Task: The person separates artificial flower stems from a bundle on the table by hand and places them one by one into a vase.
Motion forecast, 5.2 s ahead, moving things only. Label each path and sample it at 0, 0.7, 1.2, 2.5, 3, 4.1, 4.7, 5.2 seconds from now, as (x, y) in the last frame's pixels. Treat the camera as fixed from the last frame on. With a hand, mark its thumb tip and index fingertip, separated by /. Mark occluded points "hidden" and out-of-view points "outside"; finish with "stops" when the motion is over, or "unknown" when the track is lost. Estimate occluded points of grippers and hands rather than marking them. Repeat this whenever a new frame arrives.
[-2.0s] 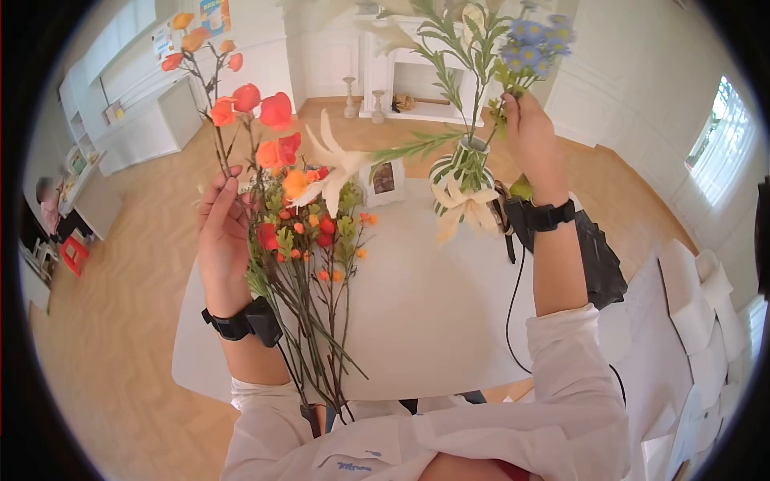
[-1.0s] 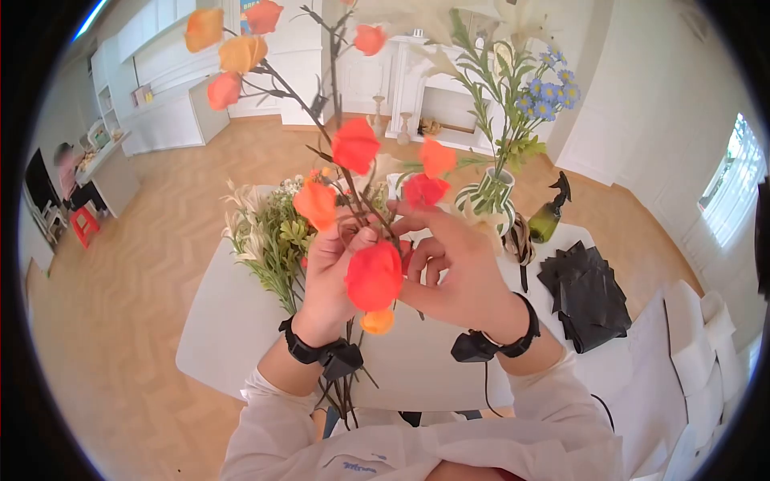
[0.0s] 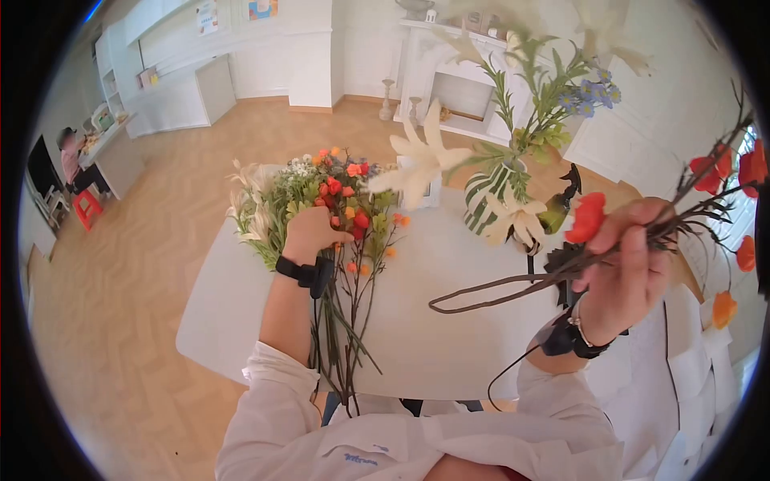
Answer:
red and orange flower branch: (692, 214) (700, 148) (603, 106) (585, 110) stops
red and orange flower branch: (337, 196) (340, 107) (300, 90) (379, 138) (667, 180) (731, 266) (692, 141) (616, 116)
left hand: (346, 237)/(325, 228) (320, 184)/(319, 152) (266, 184)/(289, 143) (359, 252)/(316, 169) (262, 201)/(236, 180) (329, 237)/(318, 215) (308, 230)/(285, 223) (306, 227)/(282, 213)
right hand: (642, 229)/(630, 204) (643, 140)/(639, 140) (555, 137)/(557, 135) (344, 273)/(346, 225) (618, 220)/(586, 168) (722, 266)/(717, 241) (636, 124)/(633, 125) (553, 144)/(558, 144)

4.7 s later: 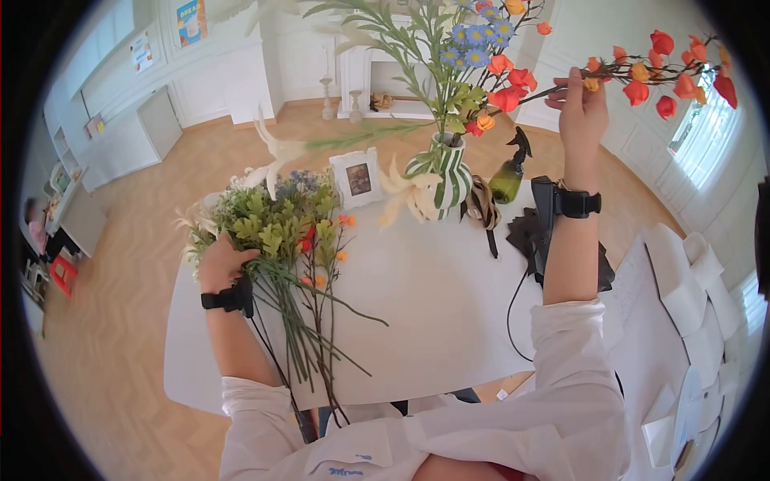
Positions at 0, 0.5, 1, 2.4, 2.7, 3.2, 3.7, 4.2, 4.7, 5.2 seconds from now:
red and orange flower branch: (644, 77) (549, 66) (529, 57) (559, 83) stops
cream lily stem with green leaves: (199, 228) (199, 228) (194, 222) (203, 195) (189, 224) (120, 223) (90, 240) (107, 251) hidden hidden
left hand: (254, 253)/(232, 251) (253, 250)/(229, 242) (231, 252)/(217, 235) (292, 226)/(269, 192) (219, 211)/(191, 195) (172, 236)/(185, 224) (133, 275)/(155, 190) (227, 315)/(207, 238) (281, 351)/(255, 255) (321, 345)/(295, 231)
right hand: (573, 70)/(571, 73) (487, 110)/(493, 109) (471, 108)/(481, 112) (292, 309)/(290, 282) (279, 318)/(266, 279) (255, 290)/(232, 242) (249, 321)/(228, 258) (253, 340)/(232, 285) (266, 347)/(244, 299) (351, 295)/(347, 242)

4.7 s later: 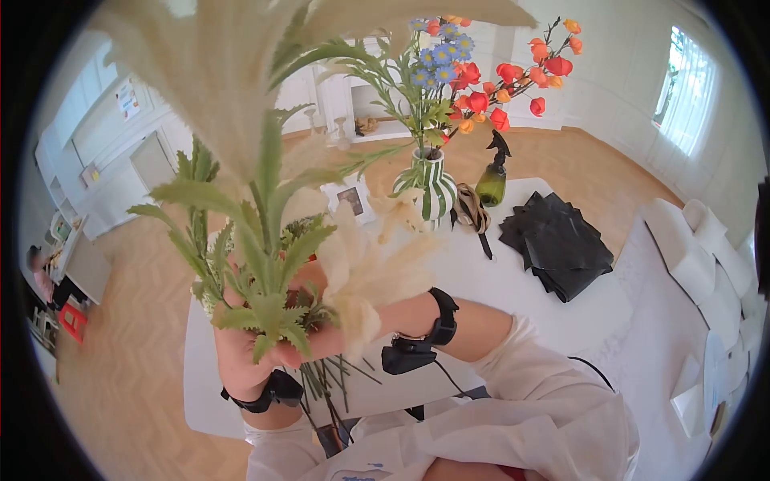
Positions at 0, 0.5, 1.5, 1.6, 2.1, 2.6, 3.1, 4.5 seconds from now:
cream lily stem with green leaves: (253, 228) (385, 158) (629, 161) (634, 142) (617, 54) (548, 29) (515, 24) (479, 61)
left hand: (288, 352)/(260, 275) (322, 343)/(291, 250) (545, 288)/(550, 279) (537, 291)/(531, 258) (405, 220)/(390, 196) (385, 173)/(350, 128) (390, 165)/(357, 125) (409, 214)/(372, 165)
right hand: (276, 353)/(254, 312) (344, 298)/(335, 253) (593, 221)/(574, 207) (606, 185)/(597, 195) (593, 58)/(591, 71) (499, 58)/(495, 57) (487, 35)/(486, 32) (453, 122)/(448, 124)

